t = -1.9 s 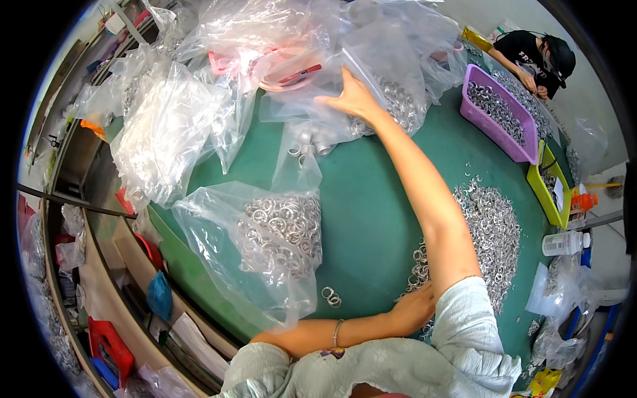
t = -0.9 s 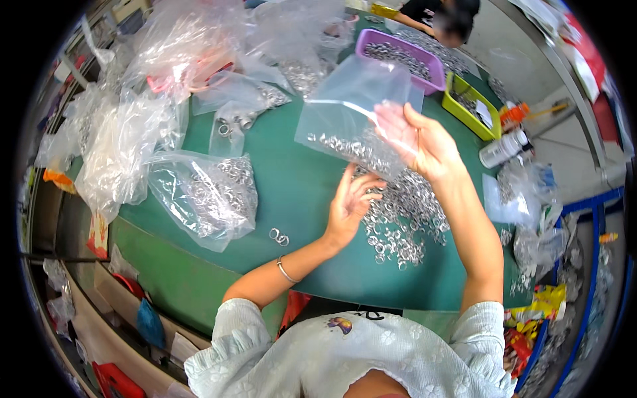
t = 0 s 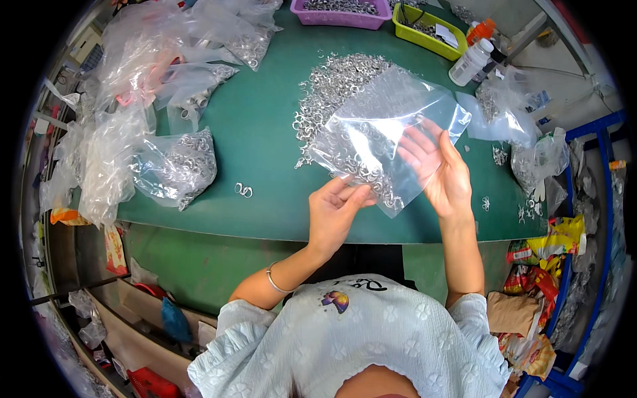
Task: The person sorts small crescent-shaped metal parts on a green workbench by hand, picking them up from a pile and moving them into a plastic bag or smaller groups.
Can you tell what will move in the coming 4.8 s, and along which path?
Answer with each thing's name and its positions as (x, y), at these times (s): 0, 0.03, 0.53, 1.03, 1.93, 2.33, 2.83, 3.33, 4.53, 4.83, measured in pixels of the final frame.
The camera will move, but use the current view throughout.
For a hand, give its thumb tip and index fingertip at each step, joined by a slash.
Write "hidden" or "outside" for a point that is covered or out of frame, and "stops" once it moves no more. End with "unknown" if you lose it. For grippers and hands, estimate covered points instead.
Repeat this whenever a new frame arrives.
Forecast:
clear plastic bag: (388, 137) (389, 138) (406, 174) (388, 185) (413, 165) (328, 133) (239, 97) (382, 170) (409, 168) (430, 165)
left hand: (364, 188)/(363, 175) (365, 189)/(364, 176) (380, 202)/(371, 187) (359, 188)/(362, 172) (364, 149)/(382, 136) (273, 124)/(271, 108) (233, 117)/(230, 94) (337, 123)/(327, 99) (383, 206)/(385, 203) (402, 211)/(403, 204)
right hand: (449, 130)/(420, 121) (450, 133)/(422, 123) (447, 175)/(426, 165) (411, 205)/(396, 217) (385, 210)/(362, 213) (383, 216)/(376, 210) (381, 201)/(371, 183) (418, 185)/(410, 188) (406, 197)/(403, 197) (410, 194)/(418, 198)

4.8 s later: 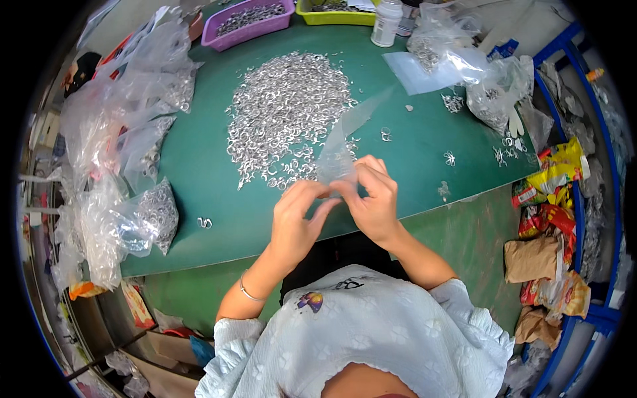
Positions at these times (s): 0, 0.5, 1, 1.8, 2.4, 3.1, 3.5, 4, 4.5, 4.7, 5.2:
clear plastic bag: (344, 144) (380, 100) (389, 62) (404, 75) (395, 84) stops
small whitish scrap: (409, 107) (409, 107) (409, 107) (467, 126) stops
left hand: (334, 201)/(328, 194) (337, 101)/(332, 84) (350, 59)/(351, 51) (383, 73)/(390, 70) (377, 156)/(387, 141) (332, 193)/(341, 176) (295, 205)/(312, 189) (301, 209)/(307, 194) (330, 213)/(344, 209) (310, 206)/(316, 196) (283, 191)/(286, 182)
right hand: (333, 182)/(343, 183) (415, 109)/(423, 108) (432, 78)/(435, 72) (470, 124)/(472, 129) (462, 150)/(457, 140) (427, 160)/(433, 141) (382, 186)/(386, 155) (369, 193)/(365, 179) (359, 172)/(356, 161) (351, 177)/(345, 161) (365, 188)/(362, 177)

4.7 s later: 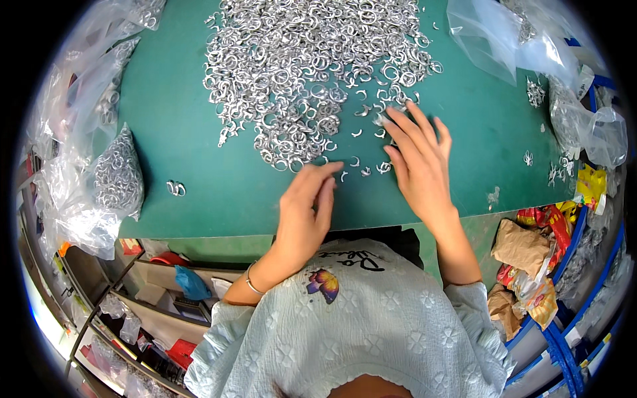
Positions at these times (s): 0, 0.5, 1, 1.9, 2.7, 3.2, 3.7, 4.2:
left hand: (327, 182)/(339, 170) (289, 151)/(295, 139) (299, 176)/(302, 166) (334, 173)/(344, 158) (358, 154)/(382, 156) (363, 171)/(380, 155) (341, 168)/(360, 155) (309, 187)/(325, 178)
right hand: (393, 149)/(391, 125) (407, 167)/(409, 153) (390, 171)/(393, 155) (426, 138)/(432, 133) (385, 183)/(390, 171) (385, 118)/(388, 111) (355, 173)/(353, 161) (331, 159)/(314, 130)

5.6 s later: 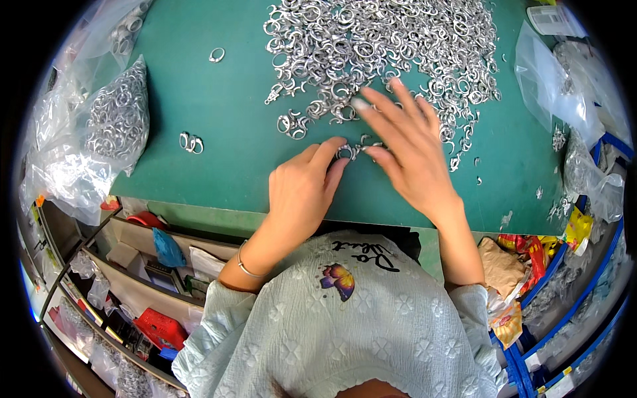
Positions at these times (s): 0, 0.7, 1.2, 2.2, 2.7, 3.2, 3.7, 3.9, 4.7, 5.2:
pile of silver metal parts: (383, 50) (383, 50) (383, 50) (394, 33) (384, 32) (385, 30) (384, 34) (384, 37) (386, 34) (389, 28)
left hand: (340, 162)/(339, 144) (364, 157)/(363, 146) (349, 164)/(370, 176) (300, 107)/(301, 83) (305, 119)/(307, 99) (310, 80)/(311, 46) (329, 117)/(344, 90) (360, 85)/(376, 56) (350, 90)/(362, 75) (368, 96)/(385, 75)
right hand: (371, 149)/(361, 116) (385, 151)/(391, 141) (349, 129)/(344, 102) (338, 106)/(331, 61) (398, 105)/(400, 69) (386, 124)/(382, 80) (410, 154)/(402, 106) (396, 74)/(401, 31) (416, 145)/(414, 102) (434, 139)/(435, 97)

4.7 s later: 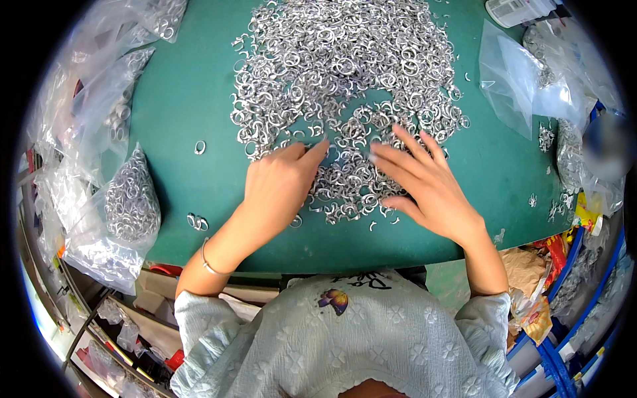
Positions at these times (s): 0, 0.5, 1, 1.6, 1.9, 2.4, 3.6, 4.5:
pile of silver metal parts: (343, 90) (346, 83) (357, 80) (362, 74) (362, 69) (366, 68) (358, 72) (359, 73)
left hand: (317, 159)/(325, 143) (333, 162)/(345, 140) (339, 159)/(349, 143) (368, 135)/(382, 105) (385, 110)/(393, 87) (368, 128)/(371, 100) (351, 145)/(375, 123) (349, 133)/(359, 114)
right hand: (387, 196)/(377, 158) (400, 190)/(395, 150) (383, 203)/(382, 154) (394, 168)/(405, 119) (407, 210)/(399, 166) (392, 195)/(386, 148) (417, 150)/(413, 116) (434, 132)/(440, 125)

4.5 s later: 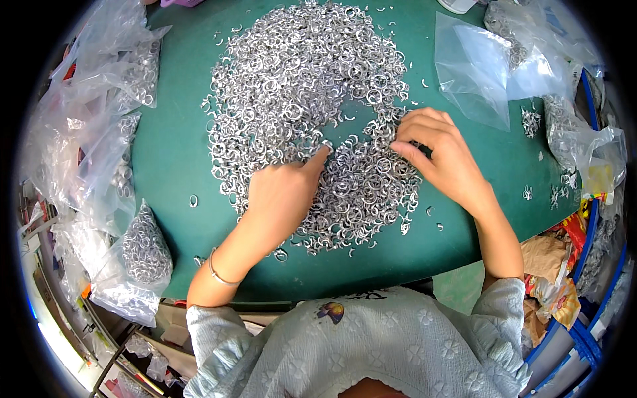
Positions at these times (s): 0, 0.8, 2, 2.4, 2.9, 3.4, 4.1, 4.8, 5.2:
pile of silver metal parts: (309, 113) (308, 114) (312, 136) (313, 138) (313, 142) stops
small crescent metal part: hidden hidden hidden hidden (389, 178) (415, 218) (484, 213) stops
left hand: (316, 170)/(322, 149) (308, 189)/(314, 165) (341, 234)/(353, 211) (342, 243)/(354, 220) (362, 216)/(371, 196) (376, 230)/(382, 207) (369, 236)/(374, 216) (379, 234)/(386, 210) (385, 238)/(391, 222)
right hand: (395, 152)/(402, 143) (385, 200)/(379, 156) (426, 203)/(430, 176) (411, 220)/(410, 197) (392, 178)/(394, 174) (414, 216)/(416, 212) (489, 206)/(495, 201) (418, 237)/(425, 203) (404, 193)/(407, 181)

